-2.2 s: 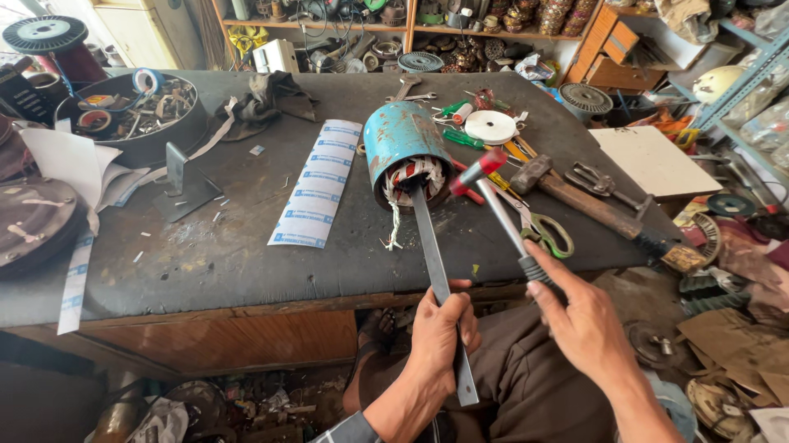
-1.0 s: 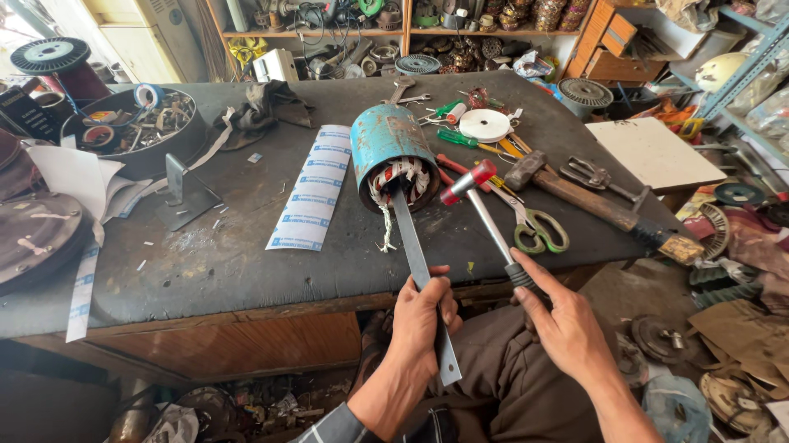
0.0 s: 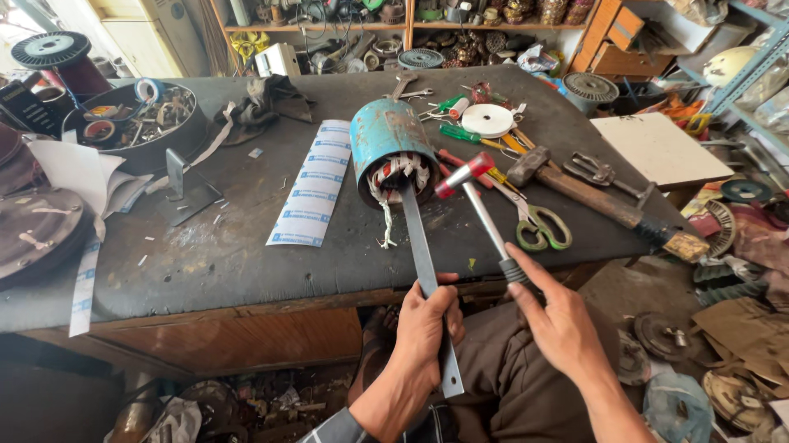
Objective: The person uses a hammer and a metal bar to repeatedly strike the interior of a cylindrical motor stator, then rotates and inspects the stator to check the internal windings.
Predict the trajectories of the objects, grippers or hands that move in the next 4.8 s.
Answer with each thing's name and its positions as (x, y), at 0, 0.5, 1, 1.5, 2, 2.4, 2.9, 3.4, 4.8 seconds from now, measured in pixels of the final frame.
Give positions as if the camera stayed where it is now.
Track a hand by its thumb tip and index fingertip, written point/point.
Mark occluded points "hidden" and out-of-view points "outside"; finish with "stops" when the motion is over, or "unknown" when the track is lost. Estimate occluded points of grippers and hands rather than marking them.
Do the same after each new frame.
red-headed mallet with steel shaft: (492, 231) (490, 228) (474, 227) (512, 230) (497, 216) (489, 198) (520, 214) (516, 206) (518, 208)
flat metal bar: (428, 283) (426, 279) (432, 283) (440, 275) (444, 268) (448, 269) (459, 274) (456, 262) (445, 257)
left hand: (454, 289)/(453, 279) (451, 282)/(451, 271) (456, 292)/(457, 275) (461, 281)/(460, 268) (467, 278)/(464, 262) (471, 278)/(468, 263) (481, 285)/(478, 272) (480, 273)/(477, 259) (467, 259)/(465, 249)
right hand: (511, 289)/(513, 247) (509, 280)/(513, 240) (497, 278)/(495, 233) (527, 284)/(533, 245) (513, 271)/(519, 230) (505, 252)/(506, 205) (539, 269)/(544, 226) (535, 259)/(539, 215) (536, 259)/(542, 217)

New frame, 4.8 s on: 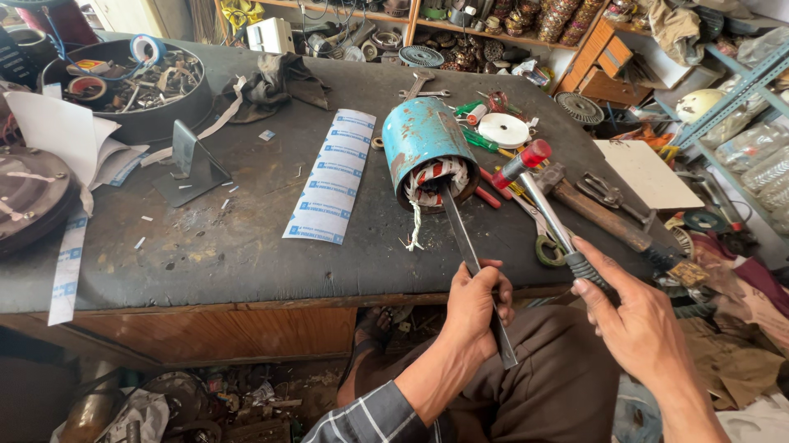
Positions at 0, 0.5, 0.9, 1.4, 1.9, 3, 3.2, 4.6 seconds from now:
red-headed mallet with steel shaft: (556, 226) (542, 224) (520, 229) (527, 212) (558, 223) (526, 223) (532, 212) (540, 214)
flat metal bar: (473, 268) (480, 268) (482, 272) (479, 276) (493, 278) (495, 277) (496, 280) (306, 221)
left hand: (497, 273)/(493, 262) (502, 274)/(499, 262) (502, 279)/(498, 266) (504, 286)/(500, 272) (517, 292)/(513, 278) (519, 287)/(514, 272) (519, 290)/(514, 276) (317, 230)/(292, 196)
right hand: (572, 280)/(579, 238) (566, 280)/(568, 236) (552, 277)/(542, 232) (559, 271)/(555, 225) (583, 280)/(583, 232) (555, 270)/(546, 227) (560, 263)/(551, 212) (541, 236)/(541, 205)

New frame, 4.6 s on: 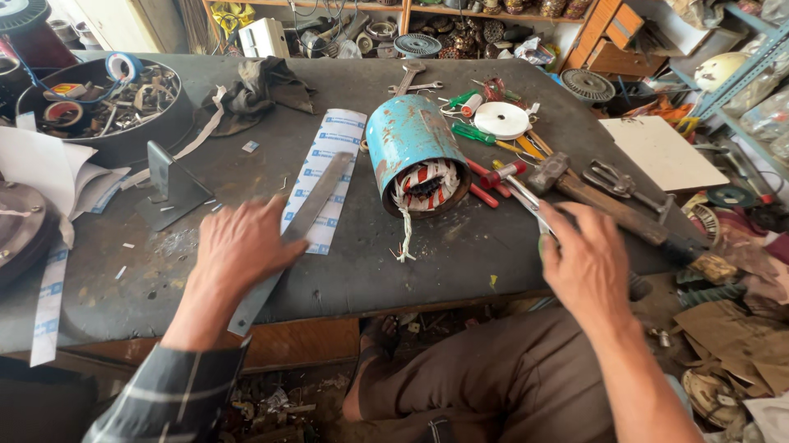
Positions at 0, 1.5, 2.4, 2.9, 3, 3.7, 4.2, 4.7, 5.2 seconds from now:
flat metal bar: (296, 234) (314, 177) stops
blue cylindrical motor stator: (415, 155) (400, 151) (353, 135) (353, 125) (352, 126) (358, 101) (362, 103) (366, 112) (365, 129)
left hand: (306, 245)/(279, 210) (381, 94)/(394, 115) (335, 78)/(355, 95) (330, 75)/(347, 91) (329, 76)/(346, 89) (323, 64)/(342, 71) (326, 68)/(343, 73) (334, 67)/(352, 70) (343, 72)/(352, 68)
right hand: (546, 237)/(544, 204) (430, 224)/(414, 197) (356, 109)/(358, 91) (350, 83)/(352, 73) (348, 82)/(350, 73) (359, 48)/(368, 52) (364, 50)/(375, 53) (366, 55)/(373, 59) (364, 79)/(364, 71)

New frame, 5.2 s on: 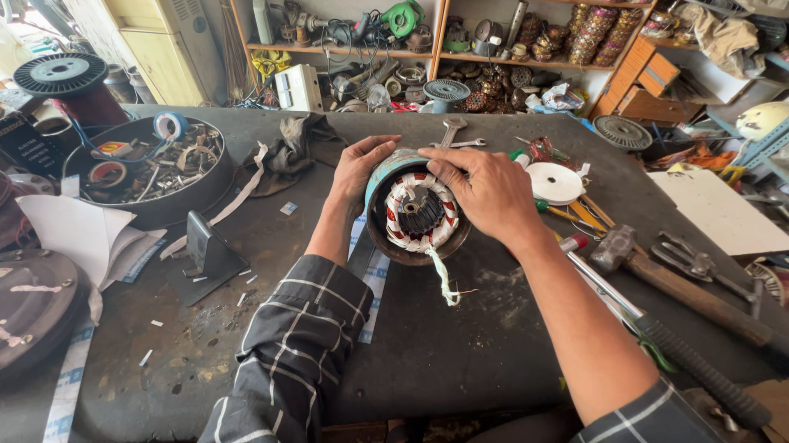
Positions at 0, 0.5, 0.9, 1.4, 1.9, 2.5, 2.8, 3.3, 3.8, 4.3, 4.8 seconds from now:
red-headed mallet with steel shaft: (626, 305) (626, 305) (626, 305) (626, 305) (626, 305) (626, 305) (626, 305) (626, 305) (626, 305) (628, 300) (566, 348)
flat metal bar: (361, 253) (361, 253) (361, 253) (361, 253) (334, 321) (315, 341) outside outside (473, 412) stops
blue cylindrical motor stator: (415, 207) (414, 212) (413, 231) (431, 239) (440, 249) stops
left hand: (392, 144)/(400, 138) (395, 147)/(407, 142) (402, 162)/(418, 161) (410, 176)/(395, 158) (357, 340)/(342, 275) (284, 432)/(257, 355) outside outside (503, 420)/(486, 409) (504, 417)/(492, 407) (500, 424)/(491, 410)
right hand: (426, 166)/(422, 154) (423, 184)/(420, 166) (428, 241)/(421, 209) (493, 276)/(491, 235) (502, 310)/(503, 255) (508, 303)/(508, 253) (509, 303)/(506, 253) (524, 320)/(506, 260) (561, 307)/(556, 254) (644, 311)/(634, 282) (566, 383)/(565, 326)

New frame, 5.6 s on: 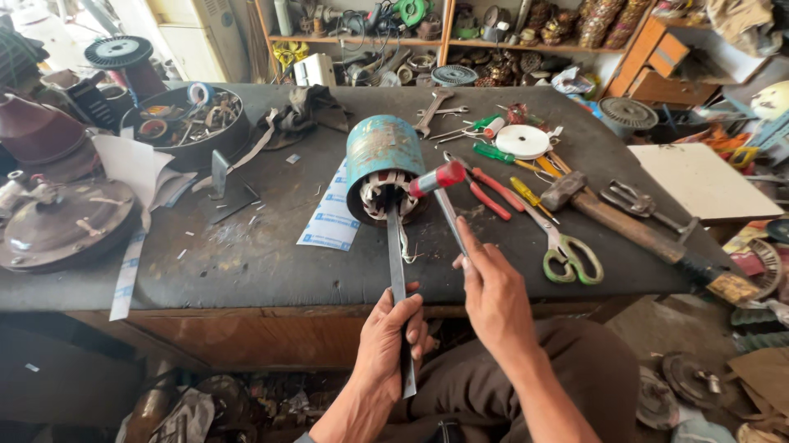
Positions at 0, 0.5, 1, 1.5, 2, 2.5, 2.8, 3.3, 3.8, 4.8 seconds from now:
red-headed mallet with steel shaft: (457, 236) (467, 287) (474, 287) (483, 294) (495, 294) (484, 254) (478, 259) (502, 260) (495, 251) (509, 237)
flat metal bar: (398, 290) (401, 286) (415, 277) (408, 282) (426, 282) (435, 289) (431, 292) (435, 292) (438, 293) (447, 293)
blue cylindrical motor stator: (385, 170) (385, 170) (385, 170) (394, 166) (404, 166) (392, 163) stops
left hand: (418, 295)/(418, 285) (421, 285)/(415, 287) (440, 269)/(434, 265) (428, 282)/(428, 279) (450, 281)/(446, 280) (459, 289)/(454, 285) (457, 295)/(452, 289) (460, 296)/(456, 292) (461, 300)/(461, 293) (472, 302)/(468, 297)
right hand: (467, 264)/(460, 218) (470, 298)/(461, 253) (480, 304)/(472, 265) (492, 317)/(484, 279) (501, 315)/(495, 277) (494, 270)/(486, 225) (488, 275)/(478, 231) (509, 281)/(506, 238) (501, 270)/(495, 226) (515, 263)/(510, 219)

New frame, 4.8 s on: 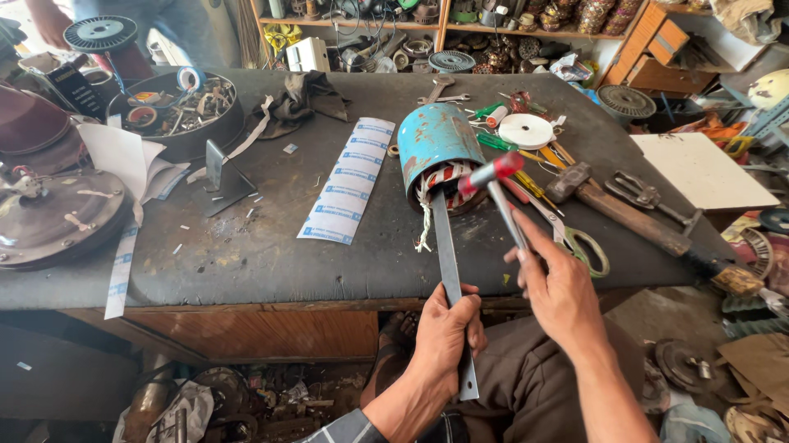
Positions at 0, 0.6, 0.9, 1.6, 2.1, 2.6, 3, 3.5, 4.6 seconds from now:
red-headed mallet with steel shaft: (515, 231) (493, 237) (498, 189) (480, 180) (494, 186) (507, 248) (532, 243) (531, 239) (558, 241)
flat metal bar: (451, 288) (441, 294) (440, 293) (443, 289) (442, 287) (447, 292) (453, 286) (466, 285) (478, 279)
left hand: (477, 298)/(473, 292) (467, 306)/(466, 298) (467, 304)/(465, 296) (469, 300)/(466, 292) (467, 296)/(467, 289) (471, 304)/(470, 294) (478, 296)/(475, 288) (490, 295)/(488, 283) (502, 293)/(500, 278)
right hand: (521, 257)/(516, 212) (502, 256)/(489, 211) (498, 205)/(498, 158) (483, 192)/(478, 148) (498, 204)/(496, 159) (516, 271)/(506, 228) (538, 262)/(532, 220) (536, 257)/(529, 213) (564, 260)/(559, 214)

